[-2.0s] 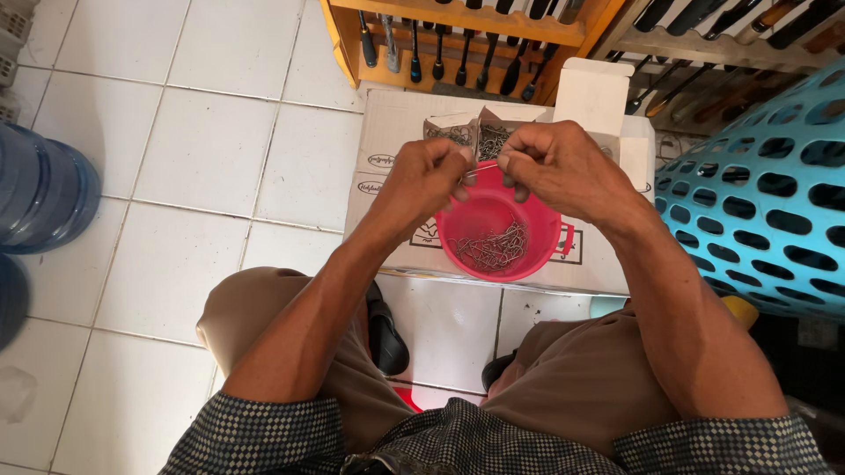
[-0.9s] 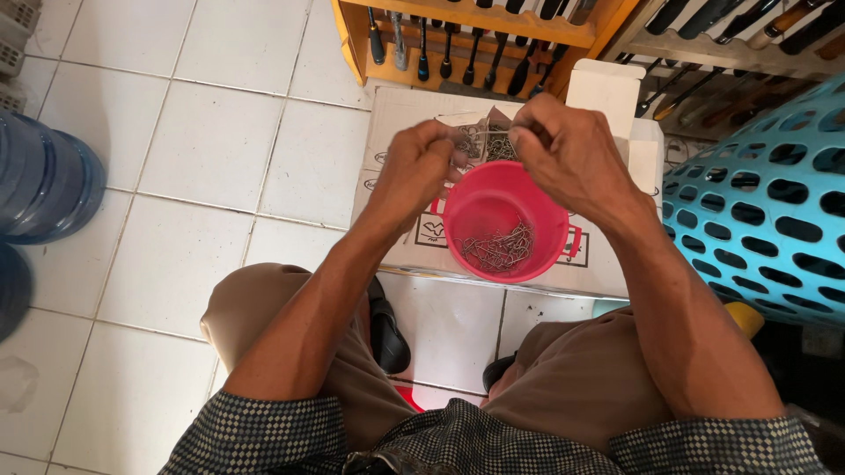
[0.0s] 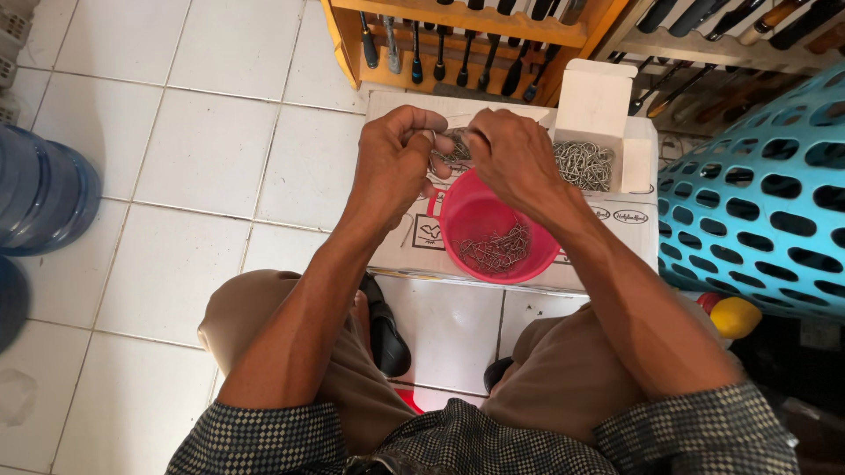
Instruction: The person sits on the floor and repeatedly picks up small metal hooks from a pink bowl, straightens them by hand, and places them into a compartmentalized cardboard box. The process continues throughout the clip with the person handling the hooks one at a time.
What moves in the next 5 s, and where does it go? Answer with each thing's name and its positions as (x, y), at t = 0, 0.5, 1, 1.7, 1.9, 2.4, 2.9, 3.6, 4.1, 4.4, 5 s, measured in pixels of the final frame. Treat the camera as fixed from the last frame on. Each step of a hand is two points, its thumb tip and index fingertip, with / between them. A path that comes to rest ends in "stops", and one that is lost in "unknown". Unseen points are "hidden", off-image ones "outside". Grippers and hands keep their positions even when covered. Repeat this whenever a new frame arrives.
small bunch of metal hooks: (433, 142) (437, 145) (439, 145) (464, 199) (467, 189) (469, 192) hidden hidden hidden (447, 144) (449, 151)
small metal hook: hidden hidden (482, 221) (482, 197) (477, 181) (474, 184) (494, 143) (452, 132) hidden hidden hidden
left hand: (425, 136)/(444, 127) (430, 139)/(450, 133) (432, 141)/(452, 135) (462, 177)/(476, 175) (465, 179)/(477, 173) (465, 164)/(479, 180) (443, 137)/(453, 139) (434, 131)/(447, 136) (438, 130)/(450, 133) (437, 135)/(450, 138) (443, 140)/(455, 144)
right hand: (474, 135)/(475, 146) (484, 239)/(487, 236) (491, 212)/(493, 225) (500, 188)/(484, 190) (491, 188)/(475, 191) (481, 188)/(467, 185) (513, 143)/(499, 138) (461, 125)/(461, 139) (477, 218)/(474, 226) (471, 221)/(469, 218) (470, 227)/(472, 230)

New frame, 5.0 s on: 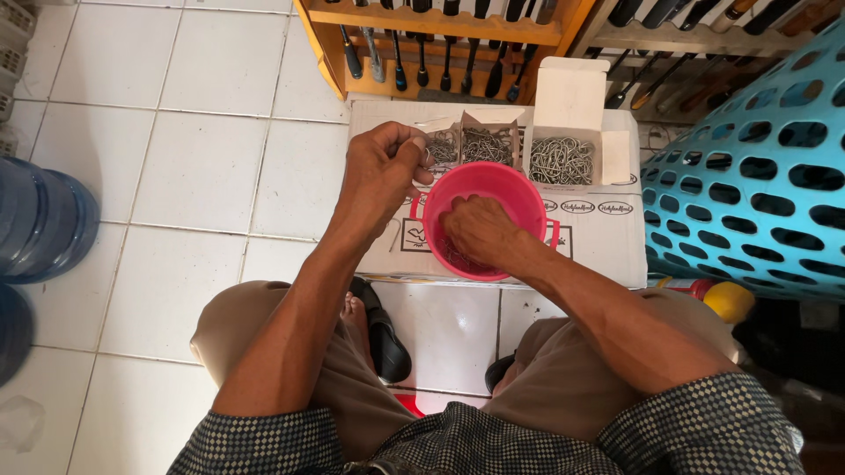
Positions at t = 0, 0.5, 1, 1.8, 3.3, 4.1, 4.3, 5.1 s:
small bunch of metal hooks: (425, 154) (430, 158) (462, 201) hidden (444, 177) (440, 173) (437, 174) (445, 182)
small metal hook: hidden (462, 211) (477, 173) (475, 164) (511, 131) hidden hidden hidden
left hand: (417, 144)/(430, 148) (424, 148)/(435, 153) (471, 181)/(479, 169) (473, 172)/(477, 172) (441, 162)/(452, 171) (434, 157)/(446, 167) (434, 156)/(447, 166) (459, 179)/(470, 183)
right hand: (457, 228)/(460, 231) (483, 199)/(478, 212) (488, 167)/(486, 177) (484, 162)/(486, 178) (528, 134)/(525, 138) (473, 213)/(474, 219) (466, 210)/(473, 219) (492, 173)/(475, 176)

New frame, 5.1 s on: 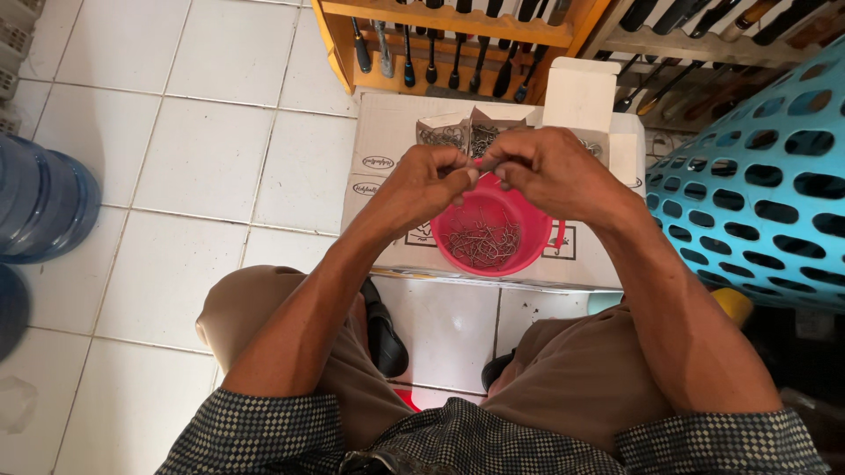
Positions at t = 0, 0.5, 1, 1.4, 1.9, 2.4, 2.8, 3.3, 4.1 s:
small bunch of metal hooks: (454, 175) (459, 180) (460, 190) (453, 167) (449, 165) (449, 162) (451, 164) (461, 193) hidden
small metal hook: (479, 172) (475, 162) (472, 179) (515, 127) (516, 128) hidden hidden hidden hidden
small metal hook: hidden hidden hidden hidden hidden hidden (472, 214) (482, 193) (484, 186)
left hand: (469, 173)/(480, 178) (460, 136)/(477, 157) (464, 134)/(482, 172) (448, 156)/(458, 152) (439, 153)/(456, 149) (440, 150)/(456, 146) (444, 151)/(458, 148) (473, 199)/(477, 195) (464, 193)/(473, 190)
right hand: (503, 168)/(485, 171) (498, 159)/(493, 163) (487, 176)/(484, 186) (535, 129)/(530, 132) (534, 123)/(528, 126) (493, 237)/(490, 235) (478, 216)/(468, 222) (501, 194)/(477, 194) (505, 195)/(492, 188)

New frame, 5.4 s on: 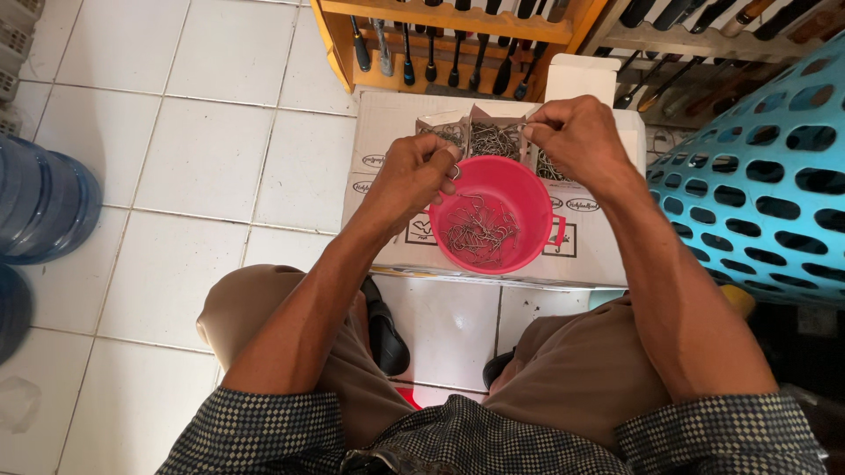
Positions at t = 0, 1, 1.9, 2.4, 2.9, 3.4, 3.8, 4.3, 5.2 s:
small bunch of metal hooks: (453, 173) (452, 172) hidden hidden (447, 188) (469, 195) (476, 194) (477, 192) hidden
small metal hook: hidden hidden hidden (482, 191) (480, 171) (487, 179) (485, 187) (485, 187) (481, 175)
left hand: (454, 153)/(461, 161) (454, 150)/(463, 160) (456, 166)/(462, 171) (464, 193)/(471, 200) (463, 166)/(469, 173) (470, 189)/(478, 196) (482, 203)/(488, 202) (475, 202)/(483, 205) (473, 189)/(482, 182)
right hand: (526, 132)/(524, 133) (491, 169)/(486, 177) (478, 205)/(483, 211) (499, 190)/(491, 197) (506, 181)/(493, 181) (504, 174)/(495, 182) (501, 179)/(494, 189) (499, 184)/(488, 189) (508, 186)/(506, 190)

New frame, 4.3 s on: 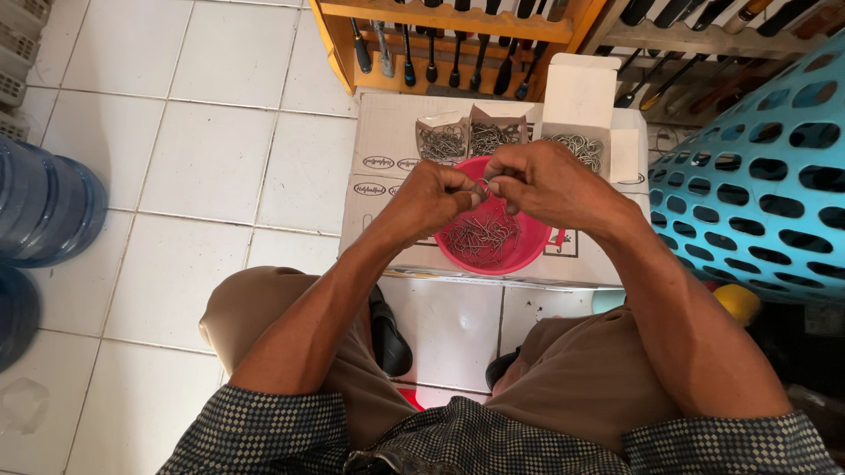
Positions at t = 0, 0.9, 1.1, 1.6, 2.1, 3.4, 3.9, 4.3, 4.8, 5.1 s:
small bunch of metal hooks: (475, 193) hidden hidden (463, 195) (451, 170) (448, 164) hidden hidden hidden hidden
small metal hook: (483, 187) (480, 176) (484, 180) (472, 184) (521, 121) hidden hidden hidden hidden hidden
small metal hook: hidden hidden hidden hidden hidden hidden (470, 219) (478, 193) (486, 201) (481, 183)
left hand: (474, 202)/(482, 205) (472, 190)/(481, 183) (477, 197)/(484, 192) (465, 185)/(484, 178) (443, 166)/(460, 156) (438, 160)/(459, 155) (454, 165)/(465, 171) (472, 190)/(473, 203) (463, 189)/(468, 195) (461, 183)/(463, 189)
right hand: (497, 185)/(486, 190) (506, 187)/(504, 190) (496, 178)/(491, 183) (486, 184)/(480, 191) (539, 122)/(535, 127) (480, 211)/(488, 220) (478, 217)/(478, 222) (486, 199)/(482, 206) (501, 201)/(483, 198) (498, 179)/(482, 168)

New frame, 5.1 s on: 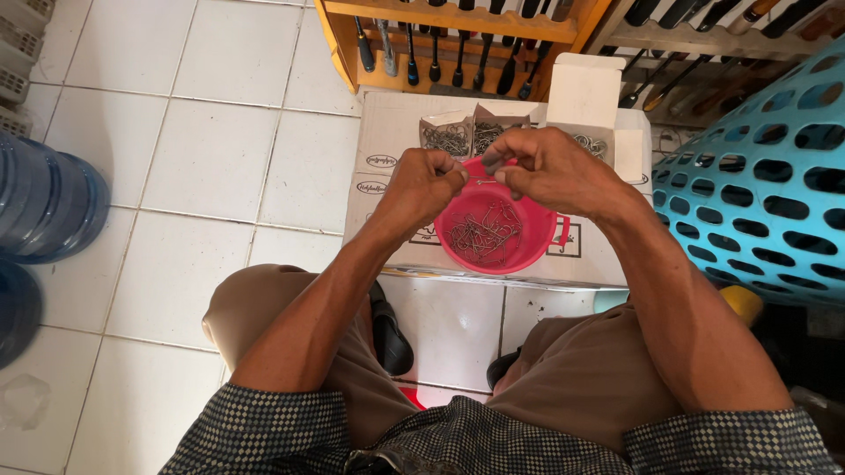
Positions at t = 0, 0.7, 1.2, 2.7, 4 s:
small metal hook: (483, 181) (479, 172) (484, 183) (516, 123) hidden
left hand: (463, 181)/(465, 187) (465, 177)/(467, 179) (468, 190)/(479, 192) (453, 160)/(450, 182) (452, 163)/(457, 174)
right hand: (500, 177)/(485, 165) (507, 179)/(493, 178) (500, 171)/(488, 176) (521, 130)/(523, 135) (470, 203)/(476, 212)

